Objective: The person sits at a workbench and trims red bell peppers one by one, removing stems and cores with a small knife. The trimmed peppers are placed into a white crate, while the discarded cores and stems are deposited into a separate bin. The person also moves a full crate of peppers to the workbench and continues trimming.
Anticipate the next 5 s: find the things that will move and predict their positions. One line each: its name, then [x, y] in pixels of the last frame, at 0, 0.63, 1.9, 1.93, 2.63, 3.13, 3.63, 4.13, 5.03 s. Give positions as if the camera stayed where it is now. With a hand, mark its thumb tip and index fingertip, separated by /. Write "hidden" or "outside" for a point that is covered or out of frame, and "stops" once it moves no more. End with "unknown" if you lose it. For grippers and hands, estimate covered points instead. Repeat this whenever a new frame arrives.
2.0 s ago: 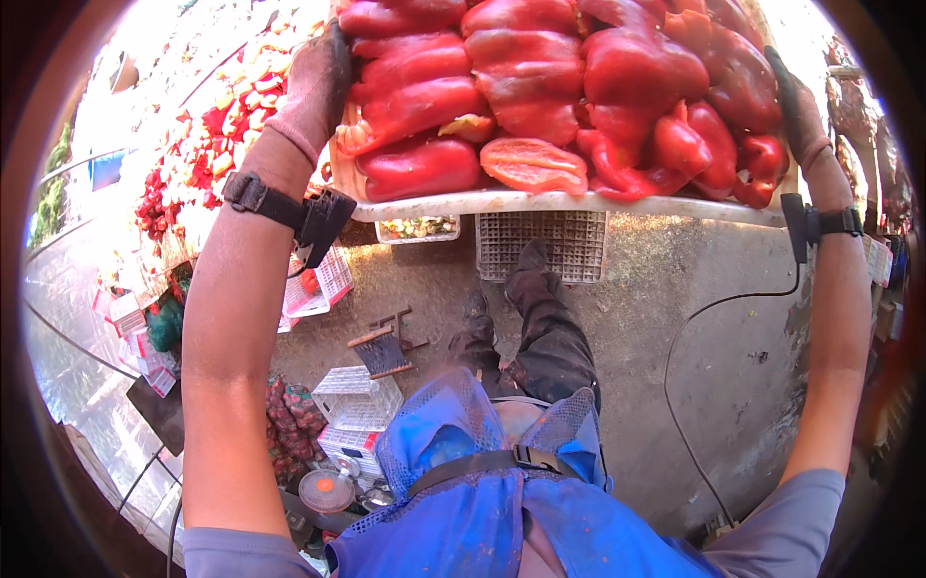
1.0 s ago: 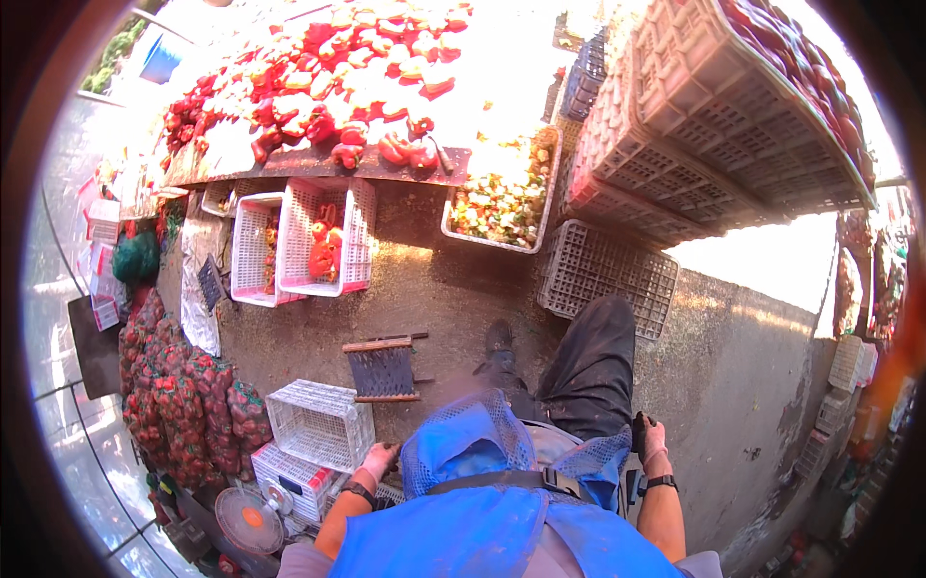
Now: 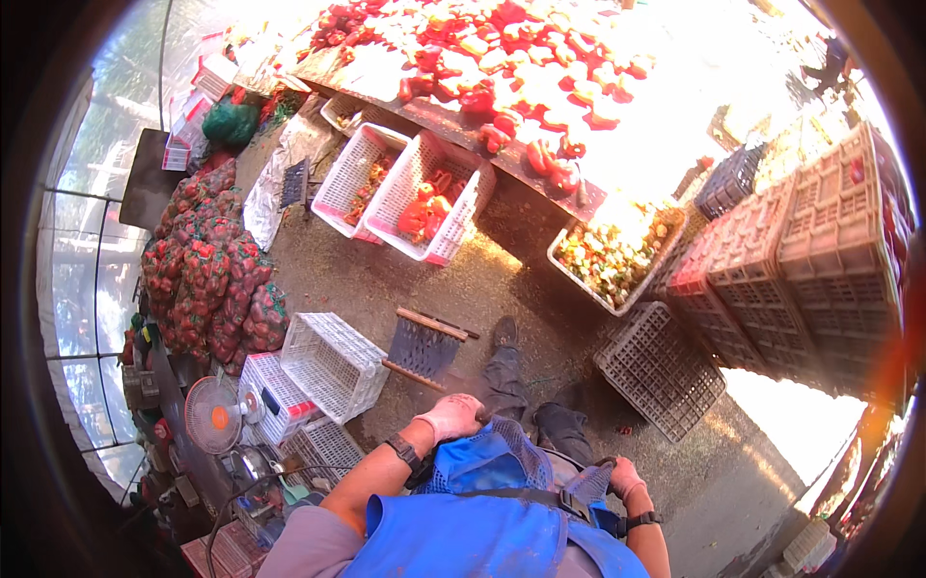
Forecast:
small folding stool: [425, 348] [425, 348] [426, 329] [428, 331] [472, 358] [504, 309] [506, 298] stops
left hand: [481, 428]/[477, 417] [431, 374]/[444, 370] [432, 328]/[429, 319] [434, 331]/[431, 322] [451, 334]/[452, 332] [464, 281]/[468, 278] [464, 207]/[469, 198] [555, 188]/[562, 173] [543, 149]/[531, 136]
right hand: [593, 471]/[596, 474] [577, 446]/[575, 446] [552, 288]/[559, 289] [547, 283]/[553, 284] [530, 275]/[535, 273] [540, 251]/[550, 247] [588, 238]/[599, 239] [583, 208]/[598, 207] [583, 202]/[599, 195]

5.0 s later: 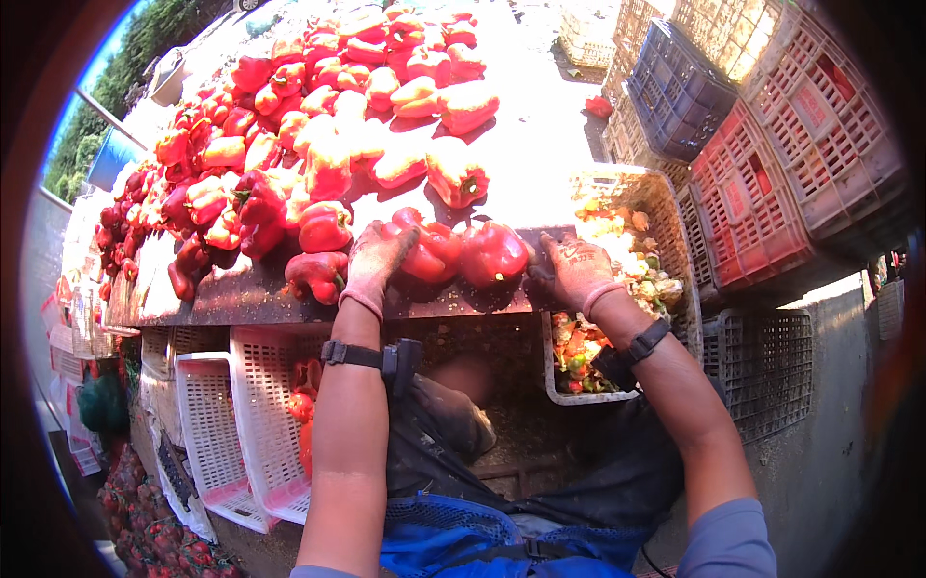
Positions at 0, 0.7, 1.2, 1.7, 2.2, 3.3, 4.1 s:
large lobed red bell pepper: [425, 250] [423, 250] [403, 223] [451, 227] [579, 237] [610, 242] [609, 248]
left hand: [409, 233]/[376, 226] [409, 228]/[397, 225] [400, 228]/[376, 196] [444, 248]/[438, 186] [574, 263]/[571, 200] [591, 254]/[583, 204] [587, 256]/[585, 205]
right hand: [536, 270]/[548, 239] [542, 278]/[546, 256] [546, 278]/[553, 256] [542, 223]/[547, 215] [583, 234]/[557, 238] [642, 259]/[623, 260] [638, 267]/[632, 263]

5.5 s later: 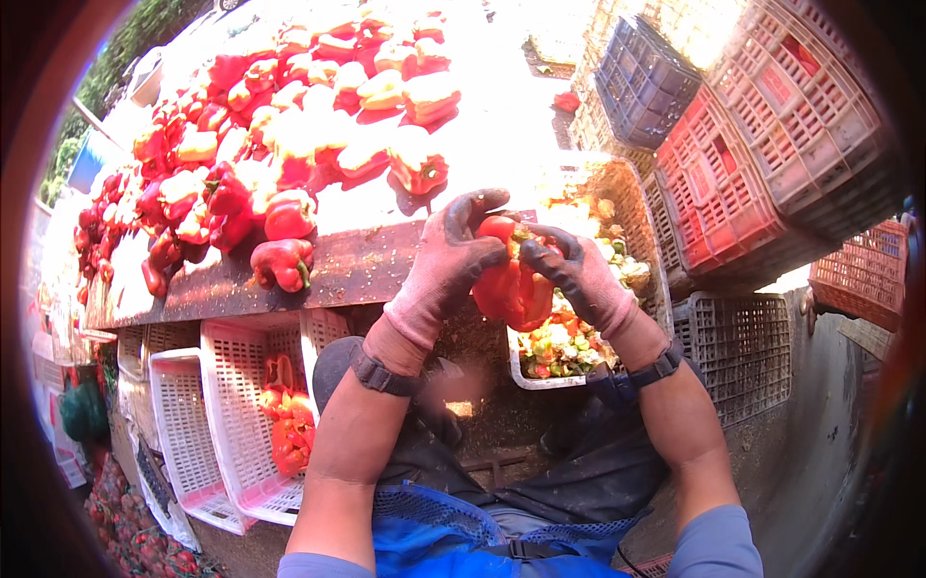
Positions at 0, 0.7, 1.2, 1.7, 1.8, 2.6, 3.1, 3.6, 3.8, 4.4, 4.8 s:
large lobed red bell pepper: [511, 277] [547, 297] [540, 307] [530, 307] [528, 306] [531, 303] [528, 307] [519, 276] [504, 254] [243, 384] [237, 430]
left hand: [506, 247]/[504, 199] [550, 242]/[547, 245] [541, 255]/[550, 251] [523, 253]/[529, 253] [521, 252]/[527, 253] [523, 255]/[522, 246] [519, 273]/[519, 256] [496, 245]/[497, 228] [473, 224]/[472, 208] [219, 375]/[204, 368] [217, 428]/[205, 426]
right hand: [523, 248]/[517, 229] [547, 287]/[553, 229] [543, 295]/[542, 251] [549, 277]/[543, 258] [545, 281]/[544, 260] [541, 272]/[563, 246] [588, 233]/[595, 225] [642, 208]/[643, 204] [630, 216]/[627, 210] [583, 235]/[582, 218] [561, 239]/[561, 223]

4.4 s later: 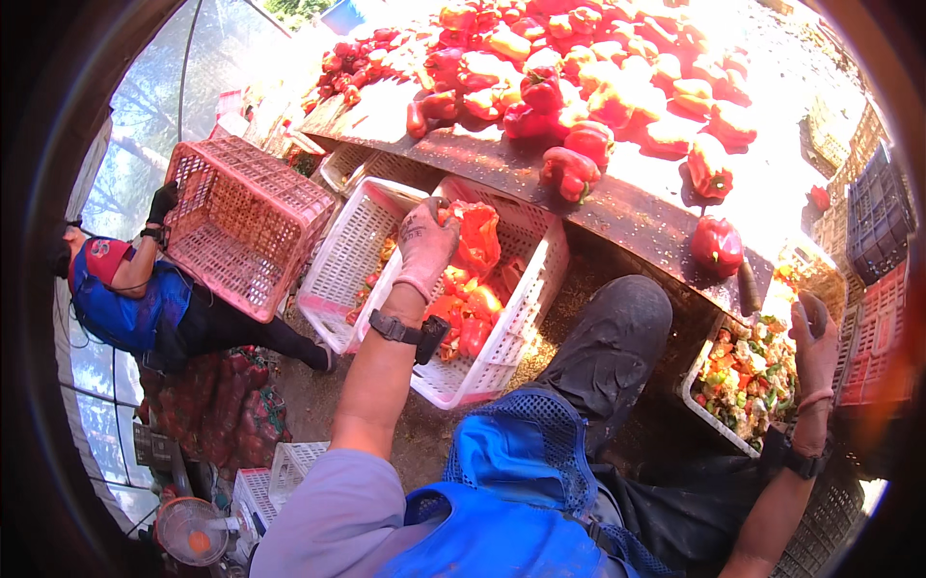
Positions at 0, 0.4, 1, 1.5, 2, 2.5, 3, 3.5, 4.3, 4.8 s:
small curved knife: [747, 280] [747, 280] [747, 280] [744, 268] [752, 282] [759, 278] [768, 268] [788, 264] [784, 257] [798, 263]
large lobed red bell pepper: [472, 238] [423, 272] [462, 310] stops
round red bell pepper: [716, 246] [716, 246] [716, 246] [716, 246] [727, 250] [731, 260] [742, 267] [749, 256] [753, 225] [770, 244]
left hand: [455, 218]/[443, 205] [406, 259]/[394, 251] [514, 247]/[504, 223] [692, 219]/[675, 200] [730, 247]/[706, 230] [736, 264]/[712, 239] [745, 283]/[740, 262] [759, 267]/[742, 234] [744, 234]/[738, 203] [752, 256]/[756, 219]
right hand: [798, 308]/[802, 296] [780, 302]/[784, 291] [756, 296]/[767, 285] [734, 289]/[748, 283] [743, 295]/[758, 282] [746, 288]/[750, 288] [759, 291]/[754, 280] [787, 281]/[775, 275] [781, 293]/[765, 286] [775, 274]/[774, 275]

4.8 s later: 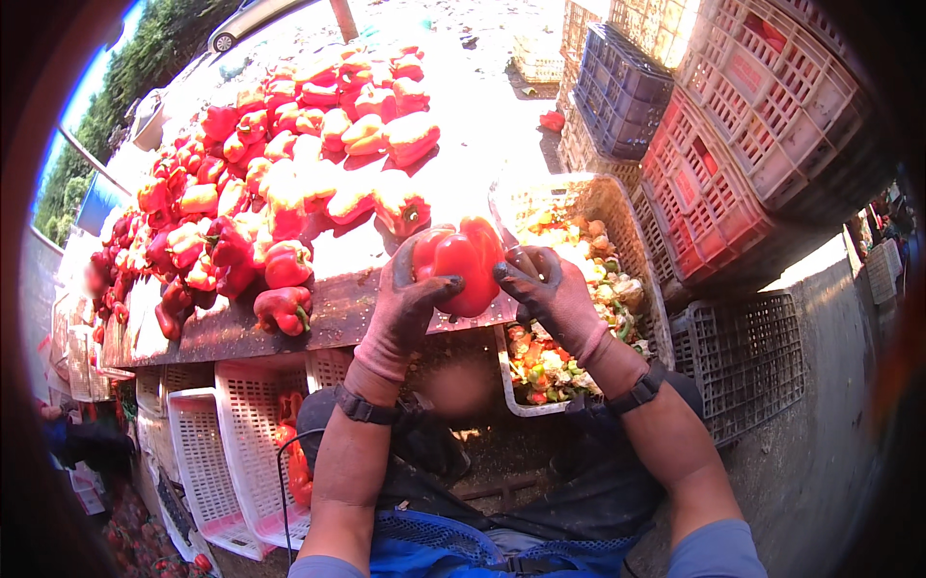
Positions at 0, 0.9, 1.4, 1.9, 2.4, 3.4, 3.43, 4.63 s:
small curved knife: [514, 246] [515, 237] [501, 252] [467, 297] [469, 302] [515, 250] [512, 250] [263, 399]
round red bell pepper: [459, 266] [469, 277] [442, 261] [432, 249] [424, 251] [436, 263] [442, 264] [236, 463]
left hand: [458, 281]/[450, 234] [475, 278]/[456, 246] [423, 246]/[435, 246] [401, 232]/[403, 227] [401, 234]/[386, 227] [408, 241]/[409, 240] [412, 242]/[413, 242] [219, 467]/[215, 435]
right hand: [501, 270]/[508, 262] [496, 268]/[504, 261] [508, 277]/[495, 286] [500, 315]/[476, 329] [491, 335]/[462, 307] [479, 308]/[497, 260] [476, 303]/[499, 250] [254, 414]/[277, 428]

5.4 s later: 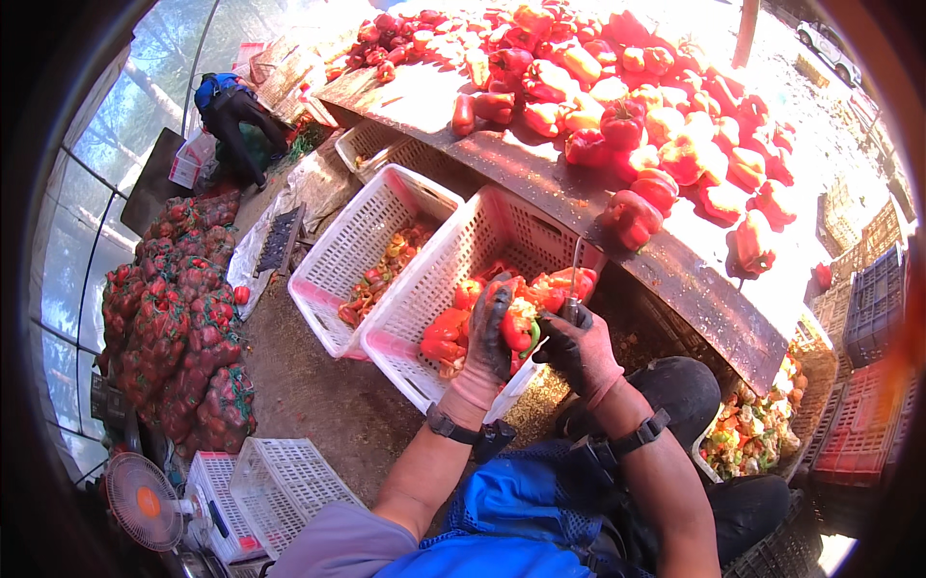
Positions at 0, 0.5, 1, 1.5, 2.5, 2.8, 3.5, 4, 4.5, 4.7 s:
small curved knife: [574, 289] [576, 299] [555, 312] [561, 304] [548, 315] [549, 314] [551, 314] [552, 312] [560, 310] [586, 299]
round red bell pepper: [538, 306] [523, 307] [525, 313] [530, 306] [526, 316] [527, 323] [526, 338] [520, 321] [510, 324] [493, 330]
left hand: [524, 317]/[512, 285] [502, 309]/[507, 297] [523, 321]/[517, 310] [521, 311]/[527, 300] [519, 336]/[508, 289] [520, 333]/[515, 299] [535, 352]/[544, 334] [518, 327]/[509, 311] [490, 327]/[479, 311] [474, 334]/[467, 318]
right hand: [546, 312]/[544, 313] [547, 327]/[559, 319] [537, 344]/[550, 323] [542, 345]/[563, 298] [545, 352]/[550, 322] [546, 352]/[550, 328] [546, 349]/[551, 331] [545, 347]/[554, 337] [551, 340]/[554, 333] [565, 330]/[566, 323]

